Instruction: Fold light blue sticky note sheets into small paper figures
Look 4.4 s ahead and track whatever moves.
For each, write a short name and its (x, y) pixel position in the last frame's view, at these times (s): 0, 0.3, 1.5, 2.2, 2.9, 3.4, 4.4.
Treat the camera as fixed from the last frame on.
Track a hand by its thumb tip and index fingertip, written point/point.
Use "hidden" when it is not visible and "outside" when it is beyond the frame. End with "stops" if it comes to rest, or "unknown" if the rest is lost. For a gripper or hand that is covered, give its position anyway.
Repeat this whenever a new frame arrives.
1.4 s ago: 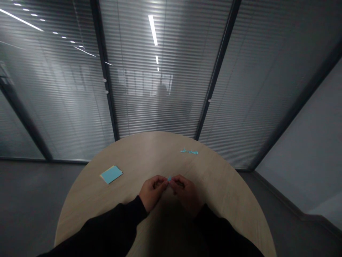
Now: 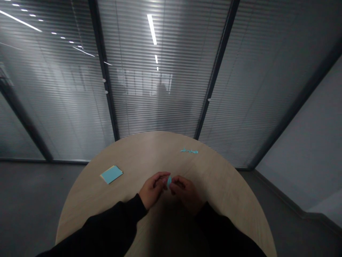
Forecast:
left hand: (168, 179)/(169, 176) (169, 181)/(169, 181) (169, 184)/(169, 184) (169, 188)/(170, 188) stops

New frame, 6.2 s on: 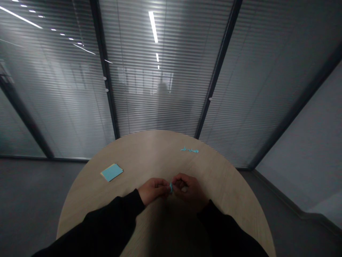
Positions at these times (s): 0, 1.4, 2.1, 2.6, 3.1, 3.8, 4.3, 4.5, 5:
small folded light blue paper: (172, 187) (170, 182) (169, 181) (169, 181) (167, 182) (168, 181) stops
left hand: (172, 188)/(171, 191) (172, 185)/(169, 184) (170, 183)/(168, 182) (170, 183)/(169, 182) (168, 178)/(167, 181) (167, 181)/(169, 180) stops

